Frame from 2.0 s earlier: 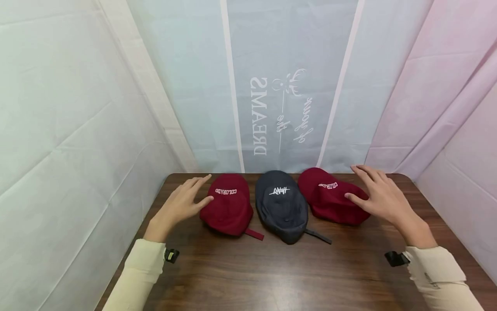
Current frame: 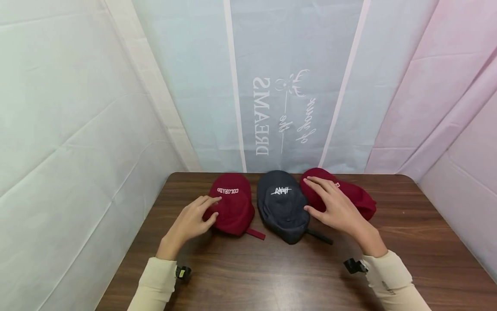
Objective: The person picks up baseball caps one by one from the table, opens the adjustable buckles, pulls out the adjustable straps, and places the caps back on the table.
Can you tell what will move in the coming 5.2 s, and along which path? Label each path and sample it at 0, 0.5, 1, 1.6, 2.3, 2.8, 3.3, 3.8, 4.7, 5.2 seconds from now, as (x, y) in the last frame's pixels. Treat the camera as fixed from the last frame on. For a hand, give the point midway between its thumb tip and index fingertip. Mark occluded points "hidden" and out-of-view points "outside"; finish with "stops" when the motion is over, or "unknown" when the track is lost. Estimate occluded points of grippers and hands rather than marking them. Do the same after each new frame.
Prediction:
left hand: (221, 208) (222, 214) (224, 220) (224, 223) (224, 227) (223, 230) (224, 230) (224, 228) (223, 218) (222, 215)
right hand: (310, 196) (293, 206) (277, 213) (266, 216) (255, 222) (251, 225) (251, 227) (252, 224) (252, 217) (251, 212)

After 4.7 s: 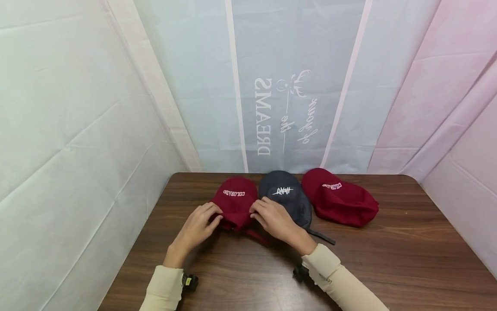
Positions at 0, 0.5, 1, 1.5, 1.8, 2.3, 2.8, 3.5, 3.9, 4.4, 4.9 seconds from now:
maroon COLORADO baseball cap: (235, 204) (235, 204) (236, 204) (237, 203) (238, 203) (239, 203) (240, 201) (240, 201) (241, 200) (240, 196) (240, 193)
left hand: (225, 218) (224, 215) (224, 211) (224, 208) (225, 205) (226, 211) (238, 218) (237, 215) (236, 214) (235, 212) (236, 209)
right hand: (253, 217) (253, 213) (254, 210) (255, 206) (257, 204) (260, 199) (262, 196) (263, 193) (266, 198) (261, 209) (256, 209)

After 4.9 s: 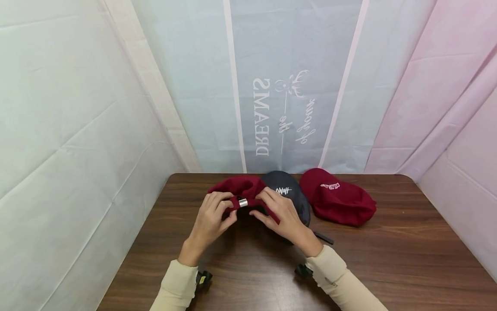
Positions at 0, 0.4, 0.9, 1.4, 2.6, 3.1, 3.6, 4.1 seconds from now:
maroon COLORADO baseball cap: (238, 193) (239, 191) (240, 191) (241, 203) (246, 230) (250, 234) stops
left hand: (235, 208) (232, 206) (232, 202) (233, 199) (245, 202) (250, 202) stops

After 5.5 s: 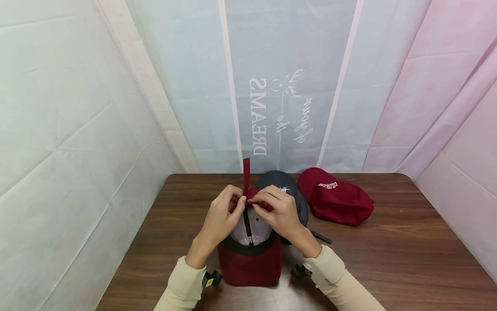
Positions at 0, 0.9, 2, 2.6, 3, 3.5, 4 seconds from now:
left hand: (248, 200) (247, 205) (246, 205) (244, 206) (243, 206) stops

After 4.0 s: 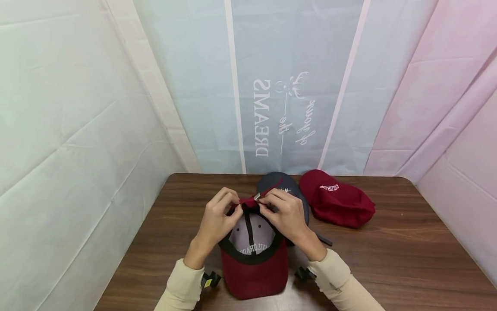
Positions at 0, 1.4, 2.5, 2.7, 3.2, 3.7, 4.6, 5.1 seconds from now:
maroon COLORADO baseball cap: (253, 245) (256, 246) (258, 247) (258, 247) (258, 246) (258, 247) (259, 247) (265, 243)
left hand: (241, 207) (244, 202) (263, 200) (262, 199) (260, 199) (259, 199) (250, 199) (246, 197)
right hand: (264, 204) (267, 200) (268, 202) (269, 202) (271, 200) (271, 199) (278, 197) (289, 192)

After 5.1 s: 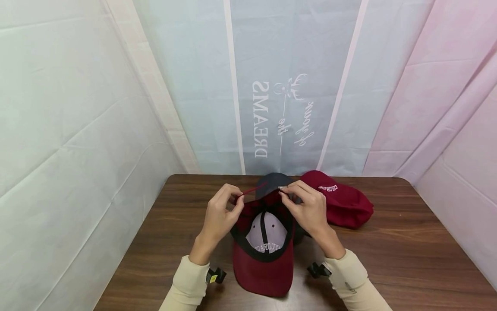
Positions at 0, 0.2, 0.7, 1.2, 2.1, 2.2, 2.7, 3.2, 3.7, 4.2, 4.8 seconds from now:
maroon COLORADO baseball cap: (264, 244) (264, 244) (267, 243) (267, 244) (263, 247) (262, 246) (257, 242) (250, 231) (245, 225) (236, 209) (233, 188)
left hand: (245, 197) (246, 198) (253, 205) (260, 213) (264, 206) (261, 204) (249, 194) (236, 185) (230, 182) (218, 179) (213, 177)
right hand: (287, 193) (287, 193) (288, 192) (285, 193) (277, 200) (276, 200) (274, 207) (278, 224) (275, 224) (269, 212) (264, 196)

